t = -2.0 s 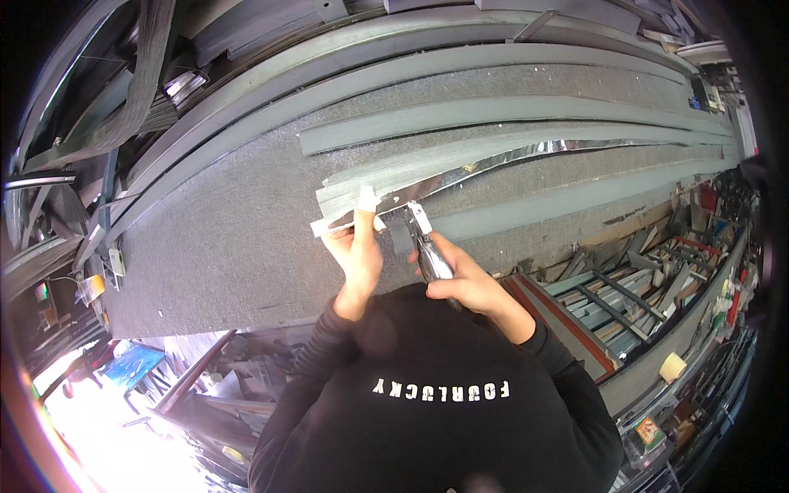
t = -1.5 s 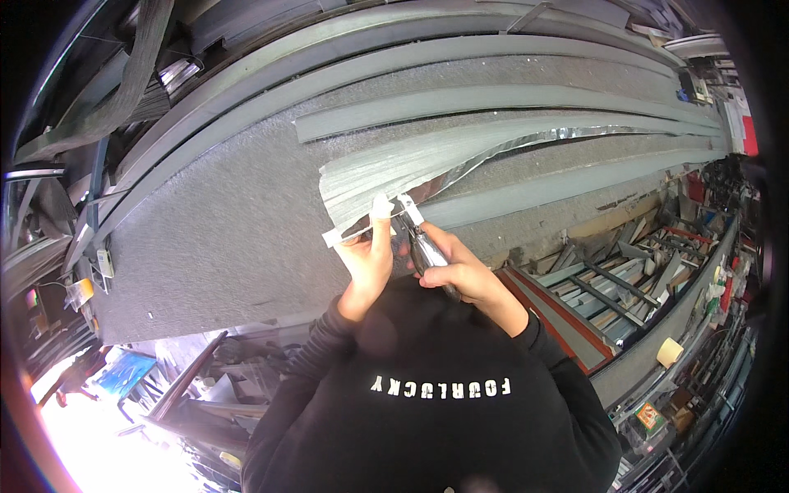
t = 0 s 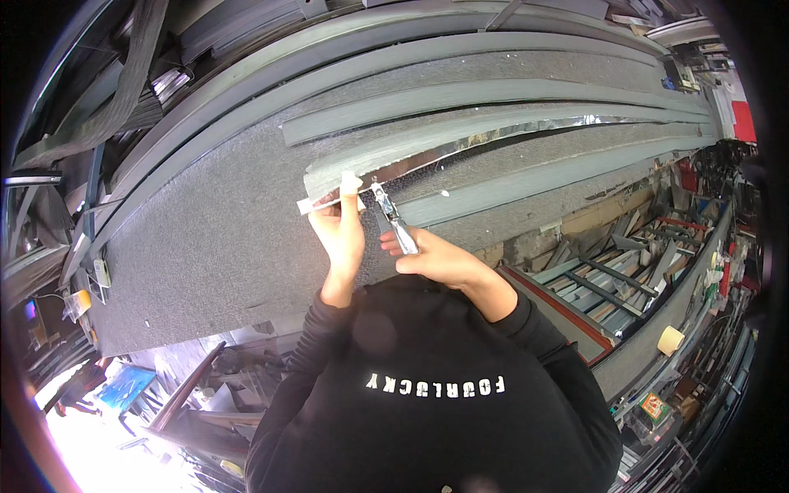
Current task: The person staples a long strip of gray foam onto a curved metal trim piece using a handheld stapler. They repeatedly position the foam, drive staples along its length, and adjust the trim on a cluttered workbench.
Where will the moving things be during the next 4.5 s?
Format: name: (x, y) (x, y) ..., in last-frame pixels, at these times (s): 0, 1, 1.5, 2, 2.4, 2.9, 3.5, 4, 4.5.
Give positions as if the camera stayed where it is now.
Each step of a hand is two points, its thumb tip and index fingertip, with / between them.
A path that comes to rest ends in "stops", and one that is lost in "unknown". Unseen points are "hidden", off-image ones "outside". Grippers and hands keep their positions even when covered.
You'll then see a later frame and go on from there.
metal hand punch pliers: (393, 219) (597, 102) (670, 139) (664, 169) (628, 111) (634, 109) (640, 109) (651, 114) (651, 164)
long gray pleated strip with metal trim: (462, 137) (540, 131) (585, 116) (614, 112) (613, 106) (619, 108) (619, 113) (632, 115) (641, 111)
left hand: (347, 179)/(356, 186) (388, 166)/(380, 183) (569, 141)/(566, 112) (601, 125)/(609, 107) (597, 116)/(608, 105) (604, 108)/(606, 106) (642, 138)/(643, 128) (627, 112)/(624, 117) (635, 110)/(634, 118)
right hand: (398, 262)/(379, 243) (597, 131)/(592, 113) (648, 126)/(641, 127) (649, 158)/(640, 162) (623, 118)/(622, 114) (629, 117)/(625, 108) (630, 115)/(633, 115) (643, 124)/(645, 126) (657, 176)/(649, 181)

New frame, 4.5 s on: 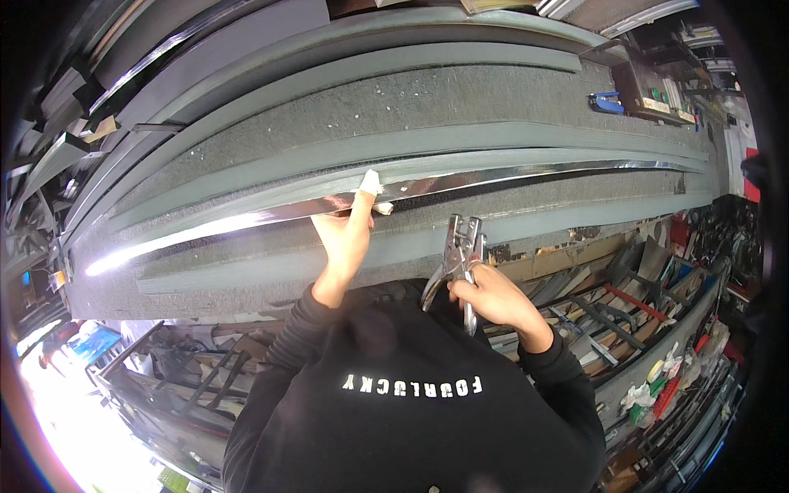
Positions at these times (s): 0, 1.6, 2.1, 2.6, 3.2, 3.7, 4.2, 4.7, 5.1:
metal hand punch pliers: (460, 263) (409, 244) (408, 248) (538, 269) (632, 171) (640, 160) (638, 153) (701, 200) (658, 251)
long gray pleated strip with metal trim: (407, 176) (406, 200) (403, 204) (422, 184) (552, 178) (584, 175) (618, 178) (633, 178) (646, 180)
left hand: (370, 181)/(367, 195) (378, 225)/(378, 227) (378, 223)/(379, 220) (359, 200)/(365, 217) (301, 219)/(316, 225) (399, 199)/(414, 210) (628, 180)/(623, 189) (642, 179)/(641, 184) (653, 180)/(650, 182)
right hand: (451, 289)/(447, 290) (393, 274)/(395, 256) (392, 286)/(400, 267) (510, 292)/(514, 273) (632, 176)/(634, 174) (640, 170)/(641, 167) (642, 167)/(639, 169) (694, 208)/(688, 203) (665, 271)/(651, 246)

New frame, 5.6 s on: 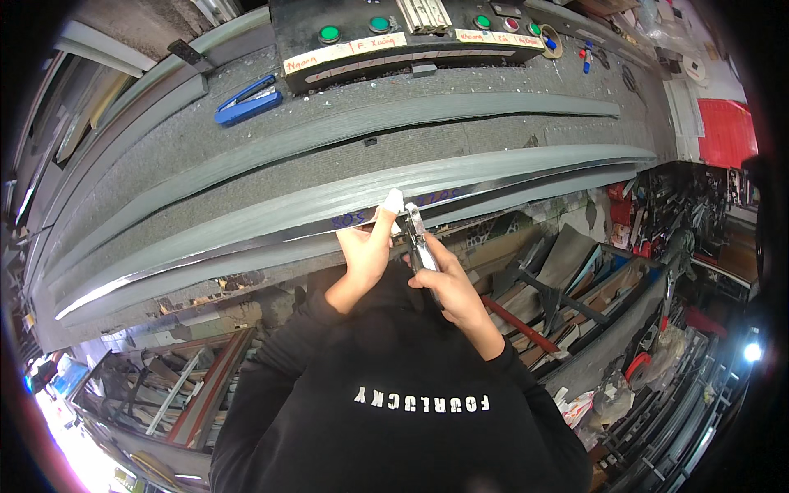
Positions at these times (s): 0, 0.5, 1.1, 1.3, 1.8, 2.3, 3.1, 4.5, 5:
metal hand punch pliers: (418, 244) (415, 238) (405, 232) (400, 229) (550, 196) (626, 158) (616, 146) (628, 184) (630, 175)
long gray pleated strip with metal trim: (351, 202) (347, 204) (350, 197) (367, 189) (418, 180) (494, 173) (548, 163) (596, 140) (592, 140)
left hand: (390, 202)/(390, 207) (392, 204)/(389, 207) (389, 202)/(381, 202) (386, 198)/(379, 199) (355, 190)/(366, 213) (295, 224)/(305, 232) (600, 158)/(593, 168) (631, 149)/(628, 159) (626, 151)/(627, 157)
right hand: (414, 276)/(408, 231) (411, 273)/(402, 229) (401, 257)/(415, 239) (395, 269)/(400, 254) (533, 226)/(538, 215) (617, 155)/(616, 149) (610, 154)/(607, 150) (631, 205)/(621, 179) (634, 190)/(622, 170)

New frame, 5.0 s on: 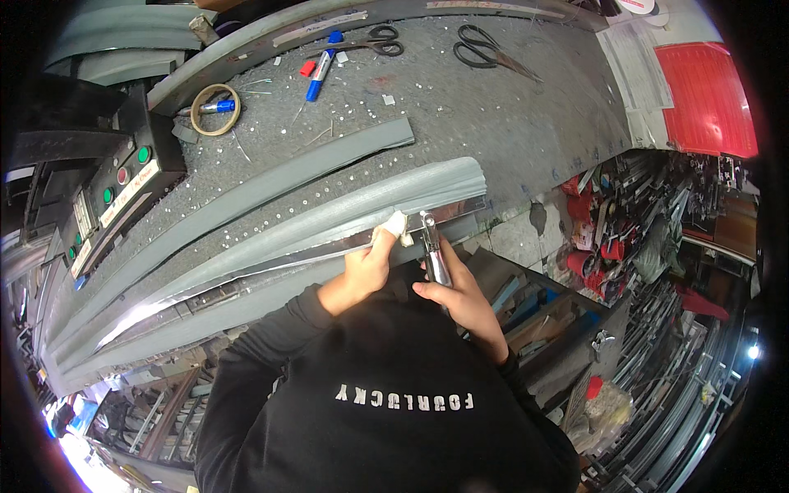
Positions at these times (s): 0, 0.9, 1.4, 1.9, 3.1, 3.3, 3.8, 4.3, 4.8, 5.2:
metal hand punch pliers: (433, 250) (423, 251) (441, 254) (460, 227) (426, 177) (420, 179) (430, 196) (411, 245) (404, 236) (401, 235)
long gray pleated strip with metal trim: (306, 229) (303, 232) (289, 229) (239, 277) stops
long gray pleated strip with metal trim: (240, 200) (240, 200) (240, 200) (240, 200) (213, 228) (212, 226) (238, 210) (257, 201) (269, 209) (274, 210)
left hand: (392, 222)/(405, 228) (394, 221)/(402, 230) (378, 202)/(398, 220) (361, 185)/(367, 152) (348, 180)/(343, 175) (357, 192)/(353, 184) (363, 207)/(376, 215) (363, 183)/(368, 186) (370, 198)/(375, 198) (372, 205)/(376, 199)
right hand: (419, 287)/(427, 237) (415, 289)/(428, 260) (462, 301)/(435, 257) (495, 274)/(443, 224) (446, 258)/(407, 177) (438, 259)/(406, 185) (442, 265)/(415, 200) (421, 308)/(415, 232) (403, 286)/(400, 214) (399, 281)/(398, 221)

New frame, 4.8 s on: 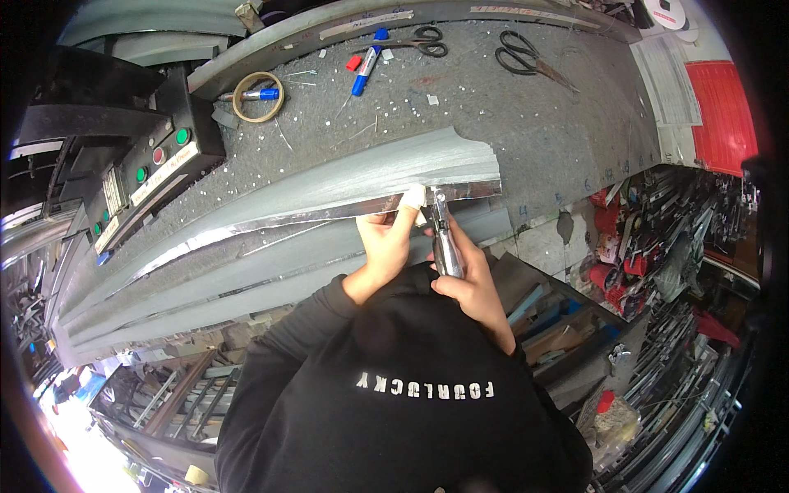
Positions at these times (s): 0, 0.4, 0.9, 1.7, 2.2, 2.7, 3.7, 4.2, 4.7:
metal hand punch pliers: (443, 234) (439, 233) (437, 231) (434, 235) (442, 232) (459, 161) (486, 187) (190, 307) (159, 317)
long gray pleated strip with metal trim: (302, 200) (308, 199) (305, 199) (300, 200) (291, 199) (246, 220) (188, 224) (157, 250) (110, 294)
left hand: (413, 195)/(418, 195) (415, 202)/(418, 196) (415, 201)/(418, 197) (412, 195)/(415, 196) (406, 176)/(414, 186) (351, 195)/(358, 195) (132, 257)/(139, 263) (127, 270)/(134, 271) (137, 287)/(140, 291)
right hand: (438, 283)/(440, 212) (434, 278)/(436, 219) (422, 266)/(426, 221) (421, 281)/(416, 241) (442, 282)/(428, 240) (462, 212)/(440, 161) (458, 229)/(471, 169) (204, 346)/(193, 307) (158, 343)/(162, 314)

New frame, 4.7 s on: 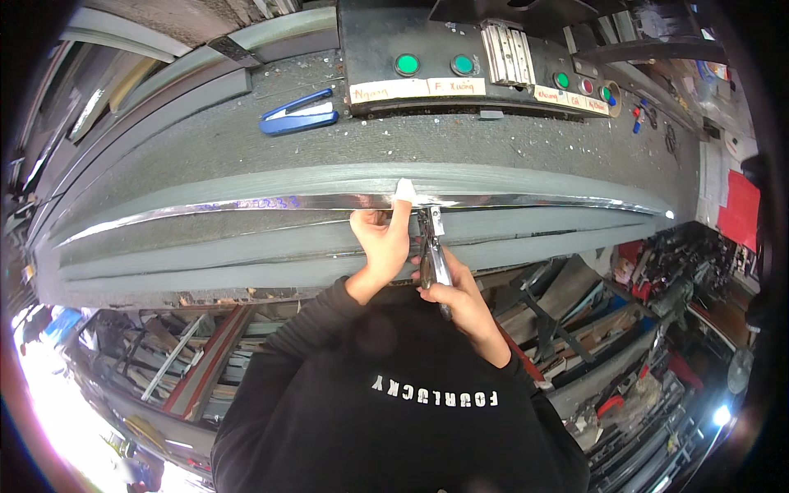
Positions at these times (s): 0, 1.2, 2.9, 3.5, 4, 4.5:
metal hand punch pliers: (432, 249) (433, 253) (459, 205) (473, 220) (234, 274) (138, 285)
long gray pleated strip with metal trim: (370, 189) (375, 199) (289, 196) (226, 176) (161, 211) (121, 246)
left hand: (404, 193)/(405, 201) (414, 210)/(409, 214) (327, 205)/(338, 209) (106, 215)/(115, 217) (111, 233)/(118, 232) (112, 252)/(115, 251)
right hand: (427, 290)/(419, 245) (411, 278)/(413, 255) (472, 258)/(436, 194) (468, 271)/(465, 196) (244, 333)/(235, 262) (136, 314)/(143, 285)

